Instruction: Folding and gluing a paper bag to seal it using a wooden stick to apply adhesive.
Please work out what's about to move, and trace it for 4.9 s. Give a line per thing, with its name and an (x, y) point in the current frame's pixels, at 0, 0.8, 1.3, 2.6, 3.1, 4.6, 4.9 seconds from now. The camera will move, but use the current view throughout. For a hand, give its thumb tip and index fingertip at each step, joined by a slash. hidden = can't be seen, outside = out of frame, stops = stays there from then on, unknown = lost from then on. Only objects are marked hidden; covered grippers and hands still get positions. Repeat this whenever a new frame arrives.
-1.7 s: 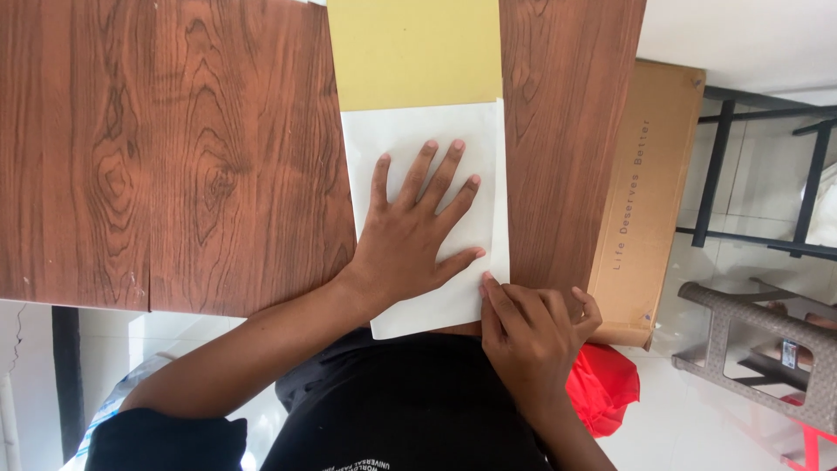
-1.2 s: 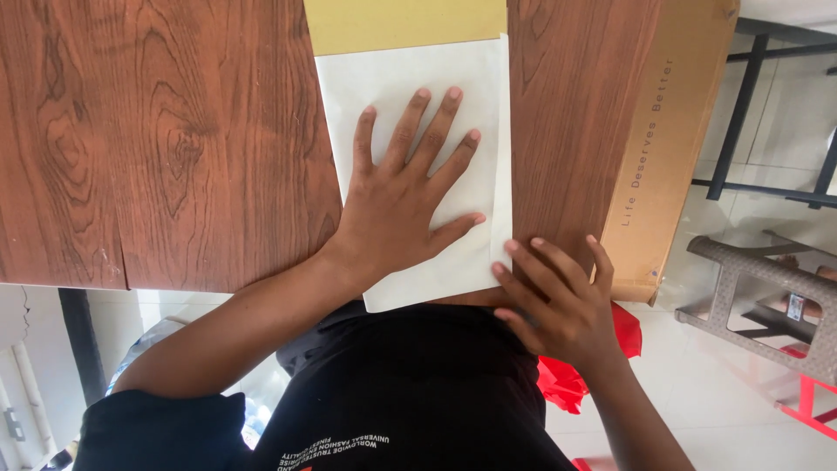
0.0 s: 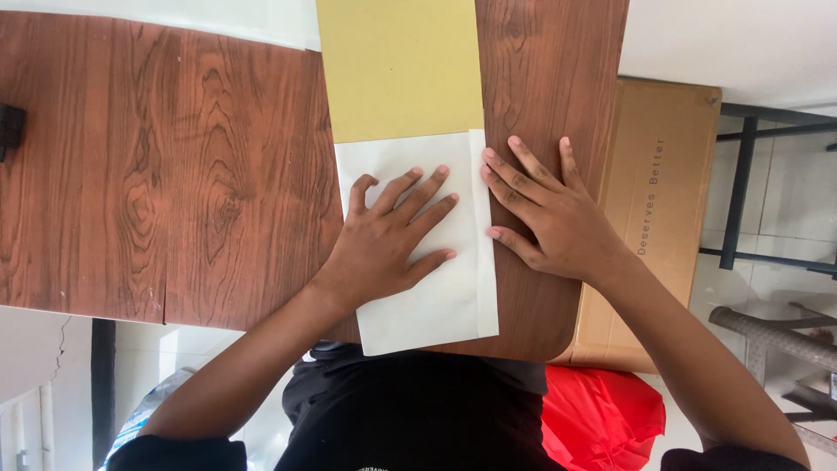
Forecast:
left hand: (456, 249)/(451, 199) (455, 251)/(452, 198) (436, 194)/(442, 178) (439, 192)/(465, 182) (435, 192)/(466, 181) (453, 204)/(464, 192) (455, 213)/(464, 200)
right hand: (486, 230)/(480, 169) (475, 222)/(473, 174) (471, 234)/(471, 168) (469, 272)/(486, 155) (472, 298)/(489, 176) (494, 385)/(483, 349) (549, 397)/(524, 364)

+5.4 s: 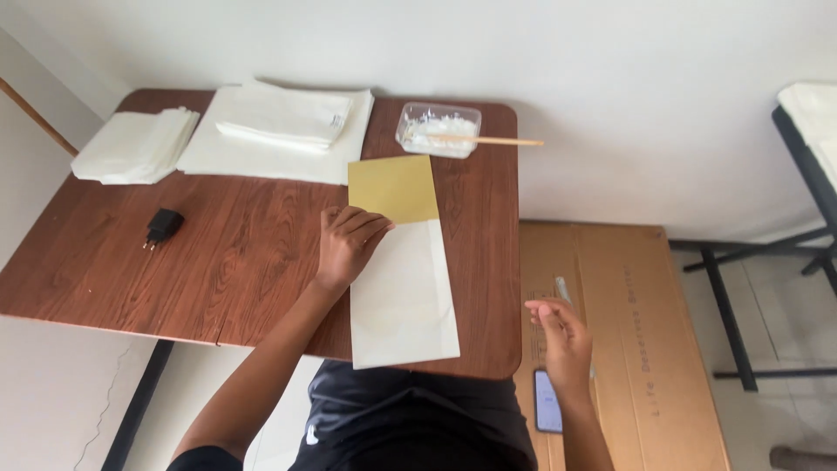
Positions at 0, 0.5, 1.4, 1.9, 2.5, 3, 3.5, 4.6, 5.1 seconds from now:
white paper bag with yellow card insert: (400, 277) (402, 270) (395, 258) (396, 262) (395, 260) (396, 257) (410, 270) stops
wooden glue stick: (481, 140) (481, 140) (440, 51) (438, 56) (442, 61) hidden hidden (530, 200) (483, 130)
left hand: (388, 224)/(389, 225) (371, 186)/(366, 191) (370, 187)/(354, 197) (369, 190)/(366, 190) (367, 183)/(361, 188) (382, 218)/(376, 207) (388, 277)/(404, 226) (385, 293)/(416, 226) (384, 287)/(414, 232)
right hand: (543, 304)/(529, 303) (508, 139)/(500, 155) (468, 60)/(476, 74) (462, 63)/(468, 76) (487, 56)/(493, 70) unknown

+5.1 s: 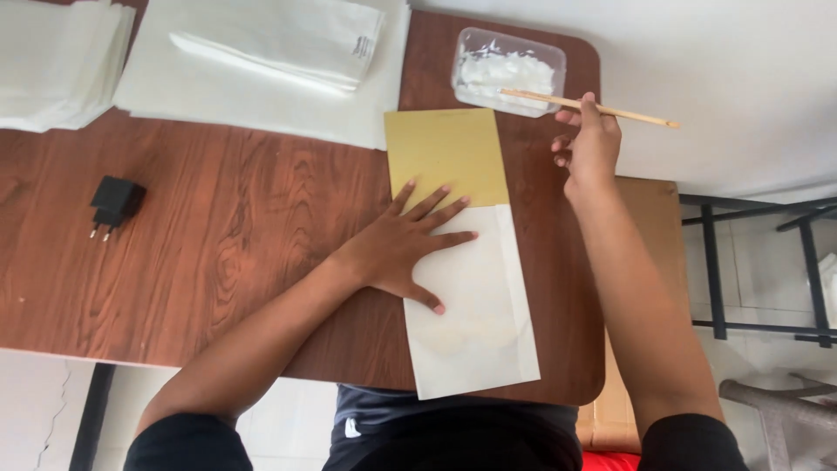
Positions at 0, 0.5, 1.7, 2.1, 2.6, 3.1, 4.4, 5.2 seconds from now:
wooden glue stick: (586, 106) hidden hidden hidden (654, 155) (654, 155) (654, 155) hidden
left hand: (443, 319)/(475, 239) (467, 289)/(451, 257) (481, 381)/(474, 356) (430, 350)/(461, 323) (440, 339)/(463, 302) (466, 311)/(467, 299) (467, 270)/(452, 282) (451, 321)/(451, 317)
right hand: (591, 100)/(577, 107) (561, 251)/(561, 239) (507, 352)/(497, 342) (512, 348)/(497, 327) (511, 331)/(495, 309) (495, 309)/(489, 284) (482, 281)/(484, 288) (485, 306)/(488, 310)

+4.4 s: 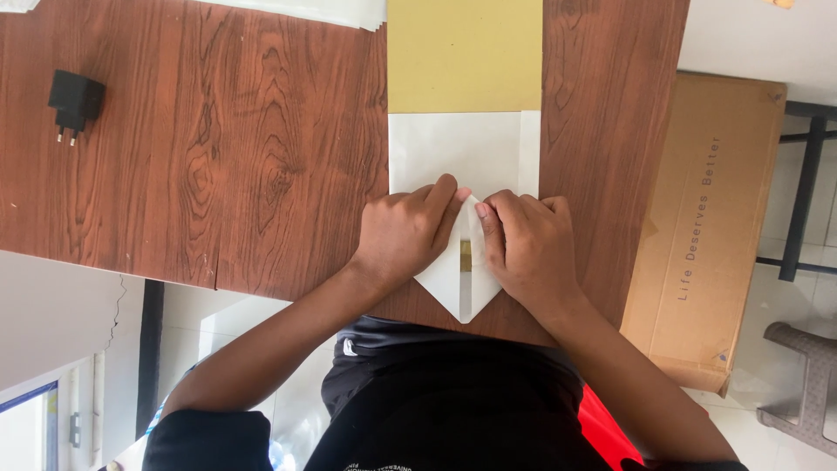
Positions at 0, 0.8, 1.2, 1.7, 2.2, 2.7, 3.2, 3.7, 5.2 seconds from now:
left hand: (460, 195)/(444, 208) (437, 254)/(438, 249) (445, 232)/(446, 229) (452, 207)/(438, 218) (443, 231)/(443, 222) (450, 215)/(436, 220) (445, 224)/(423, 213) (456, 232)/(478, 186) (467, 311)/(477, 177)
right hand: (482, 208)/(486, 217) (478, 240)/(485, 244) (479, 210)/(486, 224) (494, 210)/(502, 221) (494, 212)/(495, 216) (491, 205)/(492, 209) (487, 201)/(494, 199) (498, 196)/(485, 193) (458, 317)/(481, 209)

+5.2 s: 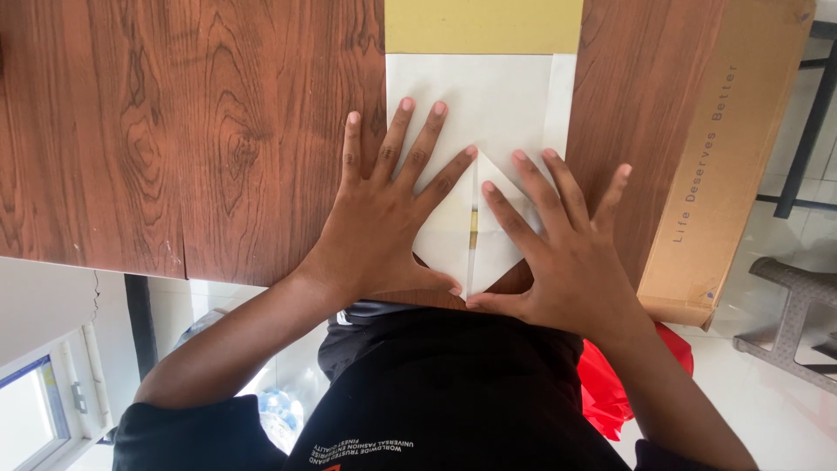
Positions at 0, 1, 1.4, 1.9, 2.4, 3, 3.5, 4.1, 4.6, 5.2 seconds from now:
white paper bag with yellow card insert: (476, 157) (474, 165) (470, 166) (470, 164) (472, 168) (468, 168) (469, 168) (469, 172) (454, 163) (460, 158)
wooden glue stick: hidden hidden outside outside outside outside outside outside (746, 69) (675, 238)
left hand: (469, 302)/(479, 147) (432, 250)/(438, 195) (426, 249)/(441, 186) (452, 226)/(445, 171) (430, 241)/(440, 190) (423, 232)/(424, 199) (422, 235)/(420, 209) (421, 237)/(416, 218) (415, 231)/(410, 216) (417, 230)/(412, 214)
right hand: (460, 309)/(484, 186) (492, 210)/(480, 170) (484, 199)/(484, 172) (479, 200)/(467, 157) (525, 143)/(514, 114) outside outside outside outside (710, 232)/(687, 222)

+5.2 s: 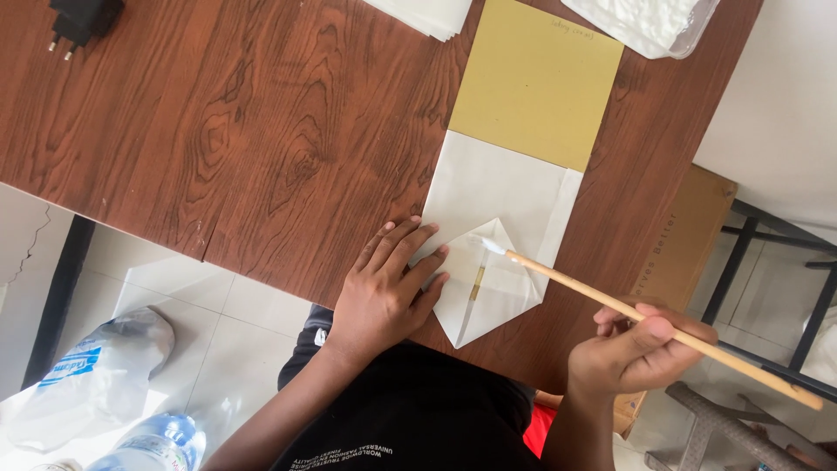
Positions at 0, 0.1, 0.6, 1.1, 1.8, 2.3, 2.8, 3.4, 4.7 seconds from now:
wooden glue stick: (647, 321) (652, 327) (651, 354) (643, 360) (668, 347) (658, 351) (660, 362) (640, 346) (645, 356)
right hand: (671, 322)/(652, 314) (676, 332)/(658, 323) (660, 356)/(652, 341) (655, 364)/(644, 345) (711, 361)/(691, 350) (669, 359)/(660, 341) (673, 371)/(663, 351) (655, 364)/(651, 341) (664, 375)/(653, 353)

